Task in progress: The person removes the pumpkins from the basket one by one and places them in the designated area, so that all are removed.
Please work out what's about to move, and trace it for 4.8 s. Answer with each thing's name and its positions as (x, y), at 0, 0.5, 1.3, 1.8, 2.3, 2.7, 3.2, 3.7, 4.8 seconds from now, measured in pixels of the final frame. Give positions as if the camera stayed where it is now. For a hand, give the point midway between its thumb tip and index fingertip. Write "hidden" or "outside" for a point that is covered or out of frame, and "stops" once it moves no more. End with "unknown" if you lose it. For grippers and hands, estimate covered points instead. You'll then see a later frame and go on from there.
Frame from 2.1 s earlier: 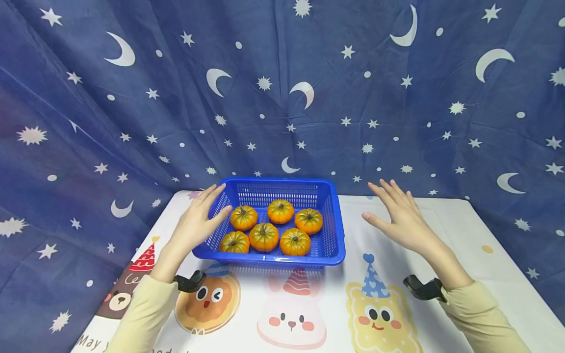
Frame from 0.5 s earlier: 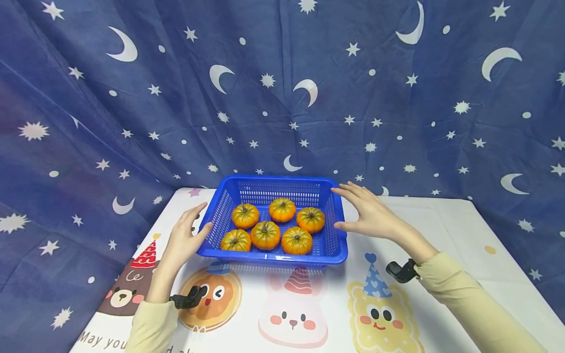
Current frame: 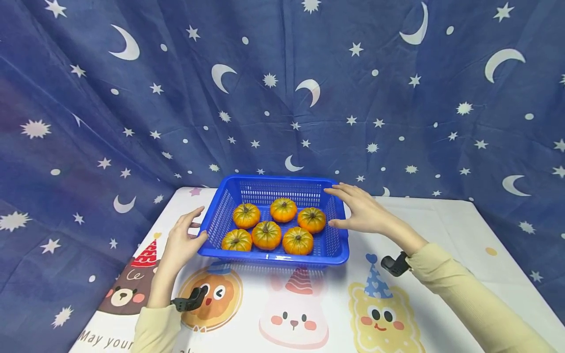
small orange pumpkin: (312, 221) (312, 221) (312, 221) (310, 220) (309, 221) (309, 221) (308, 219) (308, 216) (336, 204)
right hand: (326, 207) (324, 207) (313, 215) (307, 217) (306, 221) (305, 223) (304, 221) (304, 217) (330, 206)

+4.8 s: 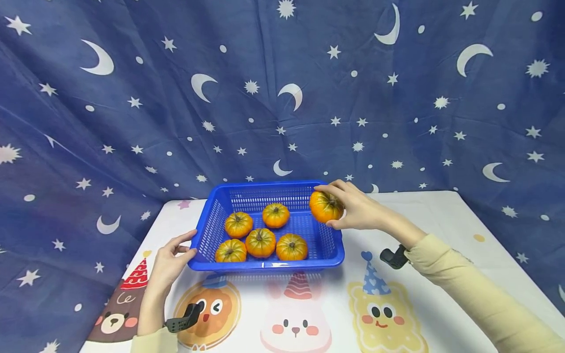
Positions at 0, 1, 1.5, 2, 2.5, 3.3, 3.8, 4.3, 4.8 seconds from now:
small orange pumpkin: (326, 205) (359, 205) (359, 208) (356, 212) (354, 212) stops
right hand: (320, 207) (354, 206) (355, 208) (353, 211) (351, 210) (349, 210) (350, 211) (352, 208) (349, 202)

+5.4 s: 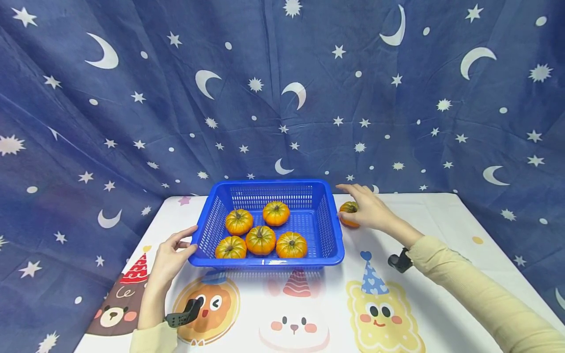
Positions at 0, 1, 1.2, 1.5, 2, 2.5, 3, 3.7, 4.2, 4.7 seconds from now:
small orange pumpkin: (291, 246) (291, 246) (291, 246) (291, 246) (291, 246) (291, 245) (290, 246) (289, 237) (291, 228) (303, 220)
right hand: (337, 200) (302, 227) (298, 232) (293, 238) (289, 243) (290, 245) (289, 246) (287, 238) (290, 229) (300, 221)

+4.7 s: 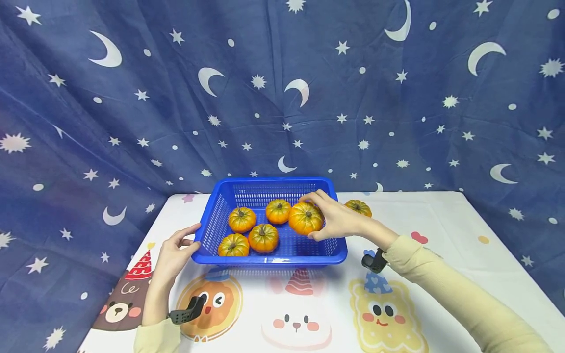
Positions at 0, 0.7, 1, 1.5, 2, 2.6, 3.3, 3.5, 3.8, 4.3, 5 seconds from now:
small orange pumpkin: (305, 219) (334, 210) (345, 207) (367, 206) (381, 206) (388, 210) (385, 214) stops
right hand: (303, 219) (332, 211) (343, 209) (364, 207) (379, 207) (386, 210) (385, 213) (384, 213) (383, 212) (388, 209) (386, 200)

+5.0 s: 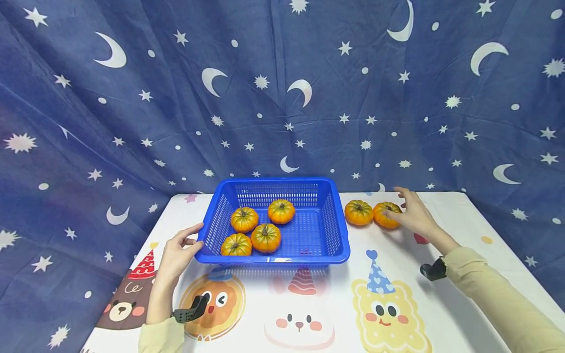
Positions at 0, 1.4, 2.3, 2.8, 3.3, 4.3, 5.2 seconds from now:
right hand: (388, 200) (334, 180) (290, 187) (281, 194) (276, 200) (274, 209) (274, 213)

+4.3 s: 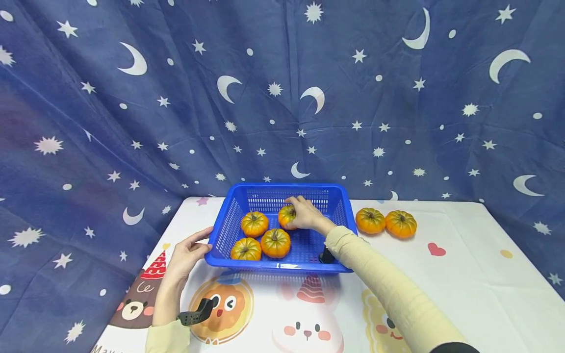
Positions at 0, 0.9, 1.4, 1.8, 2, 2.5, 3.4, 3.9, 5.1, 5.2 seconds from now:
small orange pumpkin: (290, 217) (288, 218) (290, 215) (296, 208) (299, 206) (312, 201) (356, 201) (391, 202) (438, 215) (438, 216)
right hand: (284, 214) (284, 218) (286, 215) (292, 208) (295, 206) (308, 201) (352, 200) (386, 200) (434, 211) (434, 214)

